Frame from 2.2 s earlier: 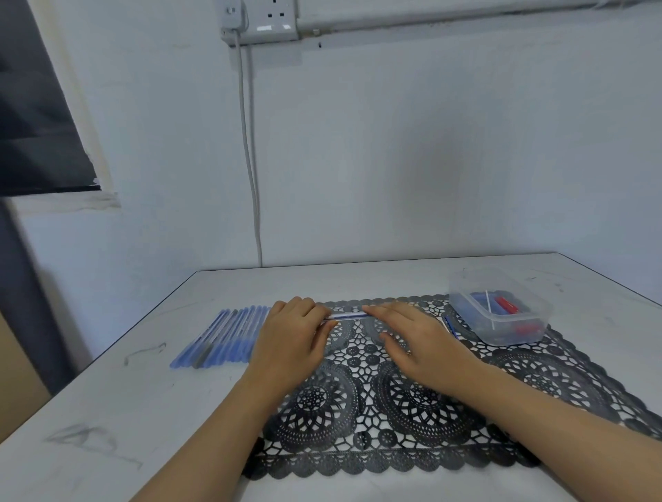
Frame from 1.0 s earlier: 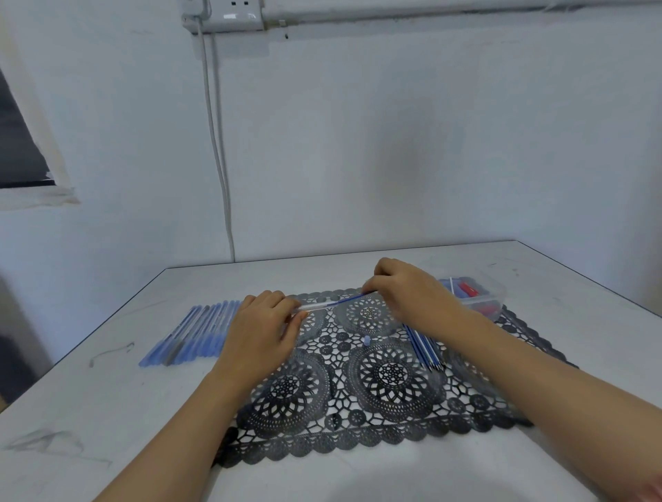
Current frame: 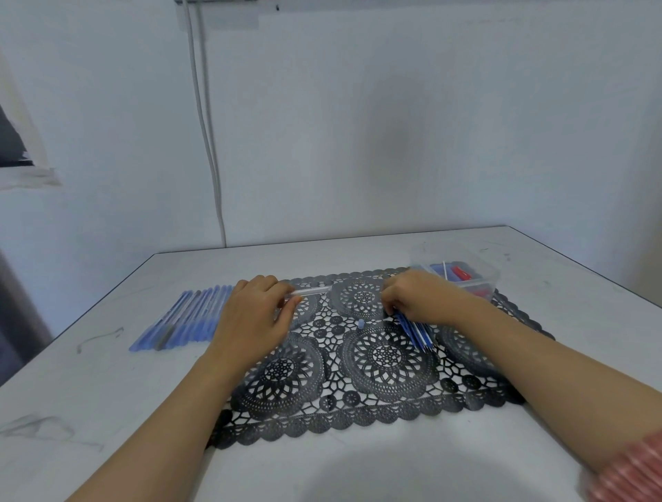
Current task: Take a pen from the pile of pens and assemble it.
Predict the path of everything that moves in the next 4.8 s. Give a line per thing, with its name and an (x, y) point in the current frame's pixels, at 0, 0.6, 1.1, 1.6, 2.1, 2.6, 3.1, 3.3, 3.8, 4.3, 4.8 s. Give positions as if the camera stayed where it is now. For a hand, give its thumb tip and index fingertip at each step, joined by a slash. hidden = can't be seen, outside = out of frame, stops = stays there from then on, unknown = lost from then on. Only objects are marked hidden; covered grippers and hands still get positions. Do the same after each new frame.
white ink refill: (446, 271) (446, 271) (446, 271) (446, 263) (446, 255) (405, 242) hidden hidden hidden hidden (334, 285)
right hand: (396, 300)/(387, 313) (398, 283)/(388, 294) (457, 253)/(445, 256) (448, 273)/(447, 280) (454, 274)/(456, 275) (414, 225)/(396, 217) (374, 285)/(348, 266) (380, 293)/(336, 273) (379, 302)/(336, 279) (376, 297)/(337, 278) (364, 294)/(340, 280)

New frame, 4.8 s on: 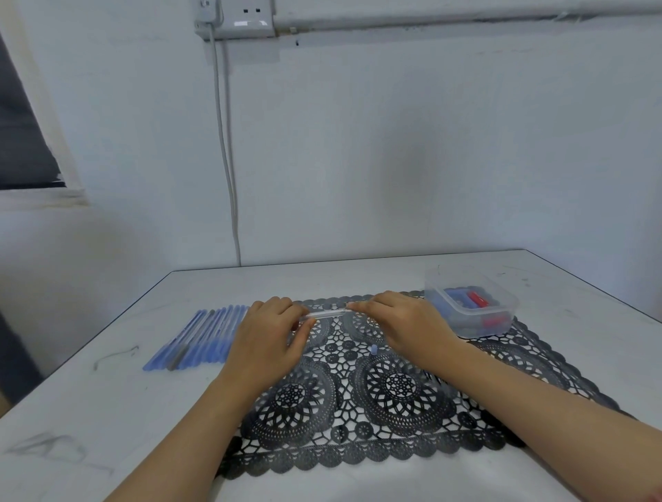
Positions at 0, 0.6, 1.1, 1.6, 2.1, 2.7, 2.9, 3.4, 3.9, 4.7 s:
white ink refill: (346, 309) (359, 307) (348, 309) (332, 313) (326, 316) hidden hidden hidden hidden hidden
small blue end plug: (373, 350) (373, 350) (373, 350) (373, 350) (373, 350) (373, 350) (373, 350) (373, 350) (370, 351) (358, 316)
left hand: (313, 318)/(310, 319) (312, 318)/(309, 317) (312, 317)/(308, 317) (313, 320)/(310, 319) (319, 322)/(315, 321) stops
right hand: (377, 319)/(353, 304) (362, 304)/(380, 303) (371, 311)/(372, 303) (381, 320)/(353, 305) (370, 316)/(345, 308) (363, 320)/(345, 316) (359, 317)/(346, 312) (366, 321)/(355, 322) (367, 348)/(363, 346) (358, 317)/(348, 308)

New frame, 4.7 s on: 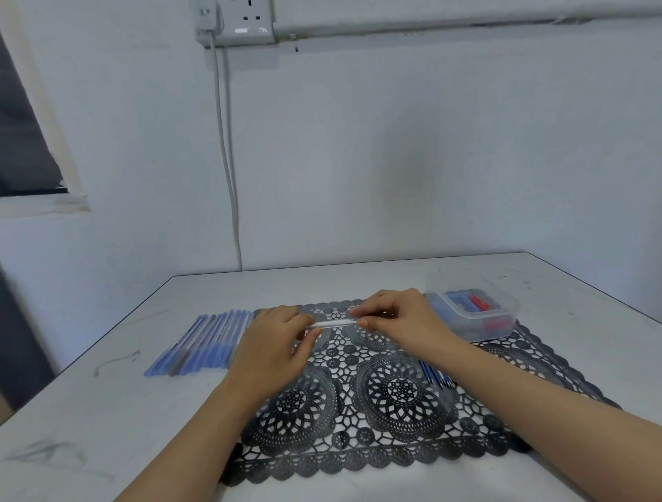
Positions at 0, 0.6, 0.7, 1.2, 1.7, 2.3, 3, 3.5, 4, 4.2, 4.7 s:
clear pen with blue cap: (316, 325) (317, 325) (318, 324) (324, 328) (324, 333) (323, 330) (324, 327) (326, 331) (324, 329) (319, 324) (231, 288)
small blue end plug: (359, 321) (357, 322) (357, 321) (358, 321) (355, 323) (356, 321) (366, 310) hidden hidden hidden (254, 256)
left hand: (322, 327)/(319, 329) (325, 329)/(322, 330) (324, 329)/(323, 329) (326, 329)/(319, 337) (323, 334)/(315, 345) (323, 330)/(313, 347) (321, 328)/(311, 347) (323, 329)/(314, 348) (323, 328)/(315, 345) (320, 322)/(312, 335) (224, 305)/(227, 279)
right hand: (358, 322)/(349, 312) (355, 325)/(348, 314) (355, 325)/(348, 314) (357, 326)/(353, 316) (356, 324)/(347, 317) (356, 311)/(343, 308) (351, 317)/(348, 313) (356, 315)/(361, 330) (353, 313)/(355, 327) (348, 308)/(355, 327) (313, 391)/(320, 344)

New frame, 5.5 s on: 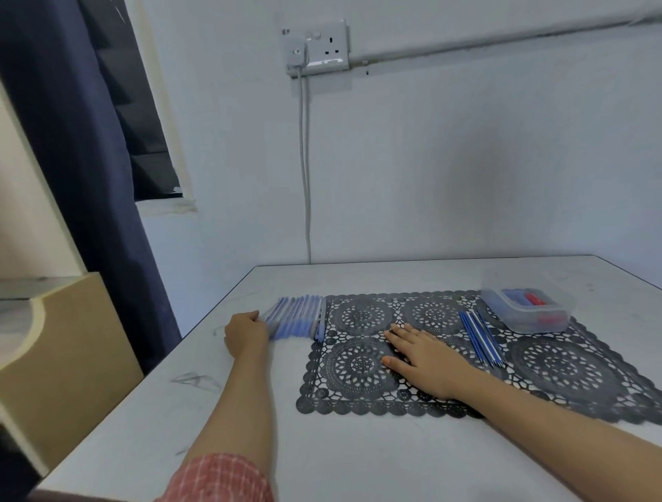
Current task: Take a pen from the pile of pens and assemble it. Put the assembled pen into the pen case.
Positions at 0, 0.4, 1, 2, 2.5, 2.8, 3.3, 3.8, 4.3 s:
clear pen with blue cap: (264, 316) (268, 315) (274, 306) (259, 320) stops
bunch of blue refills: (486, 337) (486, 337) (486, 337) (503, 335) (504, 335) (504, 328) (496, 325) (498, 321) (521, 286)
small bunch of blue refills: (475, 337) (475, 337) (475, 337) (489, 339) (487, 339) (479, 316) (471, 314) (462, 313) (438, 308)
left hand: (254, 325)/(254, 312) (259, 325)/(262, 308) (271, 313)/(275, 298) (493, 331)/(465, 320) (483, 331)/(463, 317) (453, 316)/(451, 315) (456, 312)/(446, 310) (441, 331)/(430, 312) (438, 299)/(439, 303)
right hand: (388, 358)/(382, 326) (391, 358)/(383, 324) (441, 302)/(431, 301) (482, 340)/(499, 338) (491, 341)/(499, 340) (509, 335)/(506, 339) (505, 336)/(496, 340) (501, 340)/(496, 341) (508, 299)/(500, 293)

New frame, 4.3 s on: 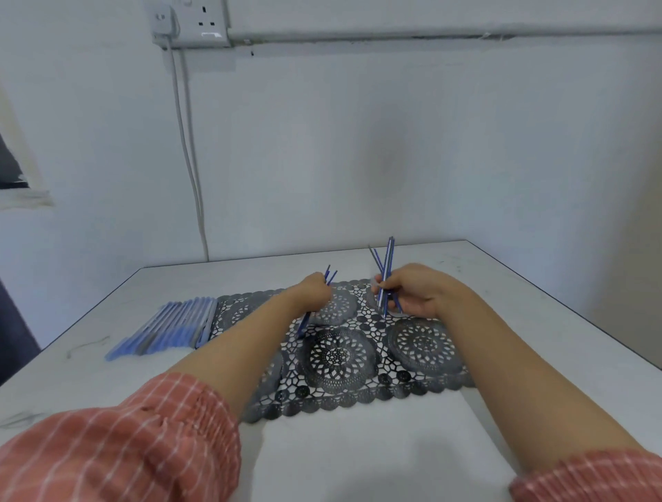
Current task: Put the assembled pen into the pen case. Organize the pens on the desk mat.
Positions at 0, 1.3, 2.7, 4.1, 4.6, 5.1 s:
clear pen with blue cap: (136, 332) (136, 332) hidden (260, 316) (290, 333) (281, 322)
bunch of blue refills: (386, 275) (402, 264) (399, 272) stops
small bunch of blue refills: (316, 302) (388, 269) stops
blue-capped pen: (208, 324) (208, 324) (208, 324) (302, 316) (303, 334) (291, 322)
left hand: (328, 290)/(327, 294) (382, 263)/(384, 255) (141, 323)/(151, 313) (274, 326)/(267, 324) (314, 337)/(296, 338) (285, 326)/(281, 326)
right hand: (383, 287)/(375, 282) (410, 274)/(411, 269) (236, 316)/(234, 318) (301, 315)/(308, 309) (308, 335)/(314, 329) (321, 320)/(317, 323)

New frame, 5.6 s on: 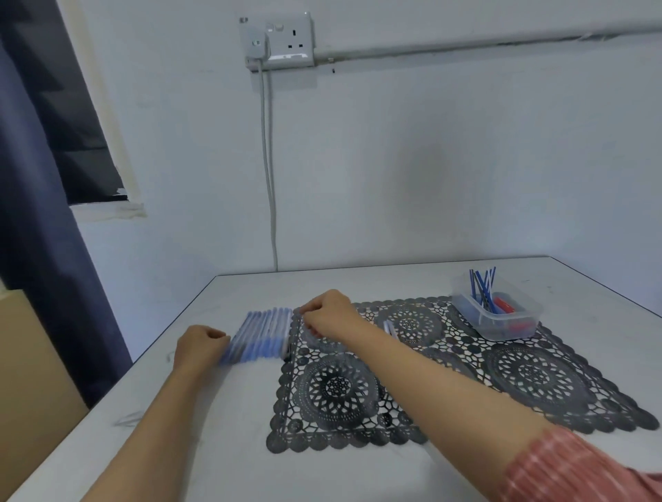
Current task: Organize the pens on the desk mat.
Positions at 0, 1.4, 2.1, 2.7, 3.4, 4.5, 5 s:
blue-capped pen: (235, 338) (234, 306) (371, 355) (390, 354) (380, 349) stops
grey-capped pen: (287, 334) (317, 318) (413, 353) stops
blue-capped pen: (241, 337) (241, 337) (241, 337) (241, 337) (241, 337) (272, 312) (367, 359)
blue-capped pen: (279, 333) (279, 333) (279, 333) (279, 333) (279, 333) (330, 297) (423, 346)
left hand: (225, 341)/(230, 345) (229, 318)/(234, 322) (376, 362)/(373, 369) (390, 351)/(386, 347) (233, 347)/(234, 348) (277, 320)/(276, 325) (375, 367)/(366, 366)
right hand: (311, 318)/(300, 318) (312, 314)/(311, 297) (410, 348)/(408, 335) (416, 340)/(411, 342) (298, 324)/(295, 333) (326, 298)/(327, 283) (423, 345)/(415, 338)

